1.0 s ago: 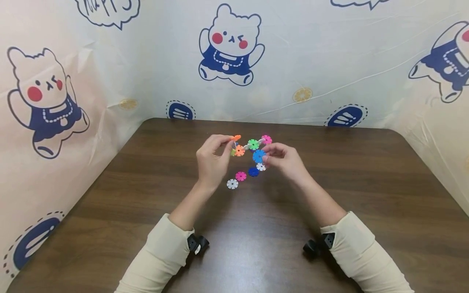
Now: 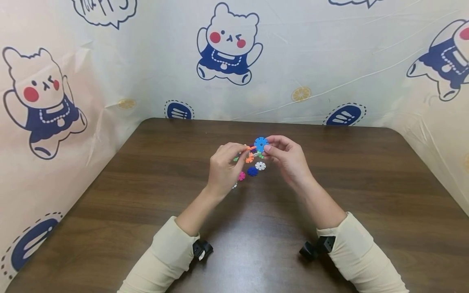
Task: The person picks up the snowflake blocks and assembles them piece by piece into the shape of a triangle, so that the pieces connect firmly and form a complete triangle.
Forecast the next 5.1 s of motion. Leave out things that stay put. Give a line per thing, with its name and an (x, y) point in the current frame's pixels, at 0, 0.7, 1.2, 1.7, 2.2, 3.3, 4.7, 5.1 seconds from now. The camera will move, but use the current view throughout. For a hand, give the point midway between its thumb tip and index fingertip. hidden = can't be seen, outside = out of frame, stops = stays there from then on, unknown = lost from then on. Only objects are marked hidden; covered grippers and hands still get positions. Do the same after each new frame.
multicolored snowflake block assembly: (249, 158) (249, 157) (241, 154) (231, 151) (232, 152) (231, 154) (237, 159) (241, 161)
light blue snowflake block: (261, 144) (256, 145) (250, 142) (237, 136) (237, 136) (236, 136) (243, 141) (248, 143)
white snowflake block: (260, 166) (260, 166) (260, 166) (260, 166) (260, 166) (261, 166) (263, 146) (263, 139)
left hand: (243, 150) (242, 150) (235, 146) (223, 140) (223, 141) (222, 141) (228, 145) (231, 146)
right hand: (258, 144) (254, 145) (254, 145) (253, 157) (256, 163) (256, 165) (262, 145) (262, 140)

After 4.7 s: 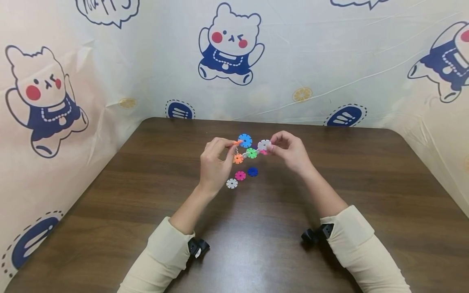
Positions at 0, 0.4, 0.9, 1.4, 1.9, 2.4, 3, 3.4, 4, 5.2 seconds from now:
multicolored snowflake block assembly: (238, 159) (243, 160) (249, 165) (251, 172) (254, 171) (248, 163) (228, 143) (222, 140) (222, 142) (227, 145)
light blue snowflake block: (245, 141) (249, 143) (252, 145) (254, 147) (253, 145) (246, 140) (221, 126) (214, 124) (214, 125) (219, 127)
white snowflake block: (265, 146) (265, 139) (264, 142) (265, 143) (264, 142) (255, 135) (229, 117) (222, 116) (223, 117) (228, 119)
left hand: (230, 145) (233, 146) (234, 147) (237, 150) (237, 149) (229, 145) (206, 133) (199, 131) (199, 131) (203, 133)
right hand: (263, 145) (263, 140) (260, 141) (261, 144) (259, 142) (259, 142) (251, 156) (246, 166) (245, 170) (251, 168)

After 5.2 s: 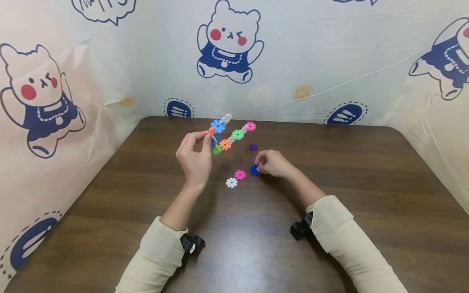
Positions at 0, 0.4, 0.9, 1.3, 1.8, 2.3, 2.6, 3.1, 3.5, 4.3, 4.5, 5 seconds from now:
multicolored snowflake block assembly: (226, 145) (230, 150) (239, 155) (241, 157) (243, 157) (244, 161) (242, 161) (248, 166) (244, 171) (230, 174) (222, 174) (214, 174)
light blue snowflake block: (218, 126) (224, 130) (237, 137) (243, 140) (247, 142) (245, 142) (245, 142) (246, 147) (239, 149) (220, 152) (210, 152) (199, 153)
white snowflake block: (226, 118) (233, 124) (247, 132) (254, 135) (258, 137) (256, 138) (255, 138) (255, 142) (249, 145) (228, 147) (219, 146) hidden
dark blue snowflake block: (255, 170) (260, 159) (267, 141) (269, 133) (267, 134) (265, 135) (264, 136) (263, 138) (258, 143) (237, 142) (228, 141) (217, 140)
left hand: (202, 132) (208, 136) (220, 142) (227, 145) (230, 146) (229, 147) (228, 147) (233, 139) (245, 145) (225, 145) (216, 144) (205, 143)
right hand: (251, 167) (258, 157) (264, 140) (266, 132) (263, 132) (260, 135) (259, 135) (259, 137) (254, 140) (252, 138) (253, 139) (249, 143)

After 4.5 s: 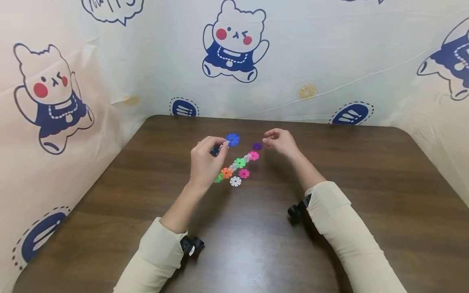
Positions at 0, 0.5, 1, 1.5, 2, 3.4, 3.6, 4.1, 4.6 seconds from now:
multicolored snowflake block assembly: (226, 173) (218, 172) (220, 171) (220, 172) (224, 172) (234, 180) stops
light blue snowflake block: (215, 151) (204, 151) (206, 149) (207, 150) (212, 150) (224, 157) stops
dark blue snowflake block: (232, 140) (222, 138) (223, 138) (224, 138) (229, 139) (244, 148) stops
purple snowflake block: (257, 146) (257, 146) (256, 147) (257, 146) (263, 139) (253, 142) stops
left hand: (221, 143) (210, 142) (211, 141) (212, 142) (217, 142) (232, 151) (233, 151) (232, 151) (229, 148)
right hand: (258, 138) (253, 142) (251, 146) (253, 144) (260, 137) (252, 140) (252, 140) stops

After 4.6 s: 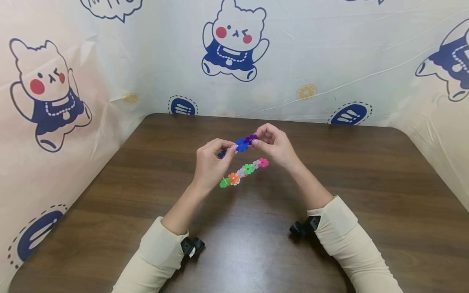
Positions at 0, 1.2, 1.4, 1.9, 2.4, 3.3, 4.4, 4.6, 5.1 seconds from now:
multicolored snowflake block assembly: (234, 178) (209, 166) (209, 166) (210, 167) (211, 168) (217, 171) (224, 177) (224, 177) (227, 174)
light blue snowflake block: (221, 154) (195, 144) (195, 144) (195, 146) (197, 147) (207, 149) (218, 155) stops
dark blue snowflake block: (242, 145) (210, 130) (210, 131) (210, 132) (212, 133) (223, 137) (237, 147) stops
purple snowflake block: (251, 139) (216, 123) (217, 124) (217, 125) (217, 125) (230, 132) (245, 142) stops
pink snowflake block: (242, 172) (242, 172) (242, 172) (241, 173) (243, 172) (249, 158) (256, 137) stops
left hand: (229, 147) (199, 134) (199, 135) (198, 135) (200, 136) (211, 140) (225, 149) stops
right hand: (248, 140) (239, 161) (237, 167) (235, 172) (237, 173) (247, 156) (252, 135) stops

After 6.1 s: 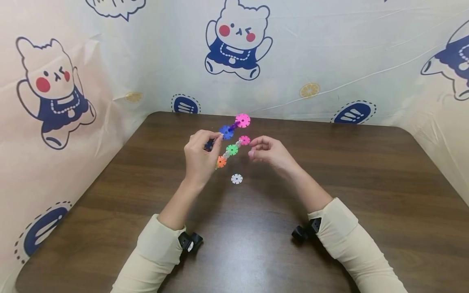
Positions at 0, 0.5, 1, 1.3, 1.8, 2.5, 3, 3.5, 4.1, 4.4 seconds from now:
multicolored snowflake block assembly: (221, 162) (212, 153) (209, 150) (210, 149) (211, 150) (213, 151) (214, 153) (220, 162) (228, 169) (231, 173)
light blue snowflake block: (209, 145) (196, 141) (189, 138) (190, 138) (192, 138) (194, 138) (196, 141) (206, 146) (217, 151) (219, 153)
dark blue snowflake block: (227, 133) (212, 123) (205, 121) (205, 121) (208, 121) (210, 122) (212, 125) (224, 132) (237, 142) (240, 145)
purple snowflake block: (234, 127) (218, 116) (211, 112) (212, 112) (214, 112) (216, 113) (219, 117) (231, 127) (245, 138) (249, 142)
pink snowflake block: (243, 120) (227, 109) (219, 104) (219, 103) (222, 104) (224, 105) (227, 110) (240, 121) (256, 134) (260, 139)
white snowflake block: (237, 179) (237, 179) (236, 179) (236, 179) (236, 178) (237, 179) (241, 173) (257, 153) (274, 130) (274, 132)
left hand: (214, 135) (199, 127) (193, 124) (193, 123) (195, 124) (198, 125) (200, 129) (212, 136) (224, 145) (227, 148)
right hand: (243, 150) (231, 167) (231, 175) (231, 179) (233, 179) (232, 179) (236, 171) (253, 151) (271, 130) (271, 130)

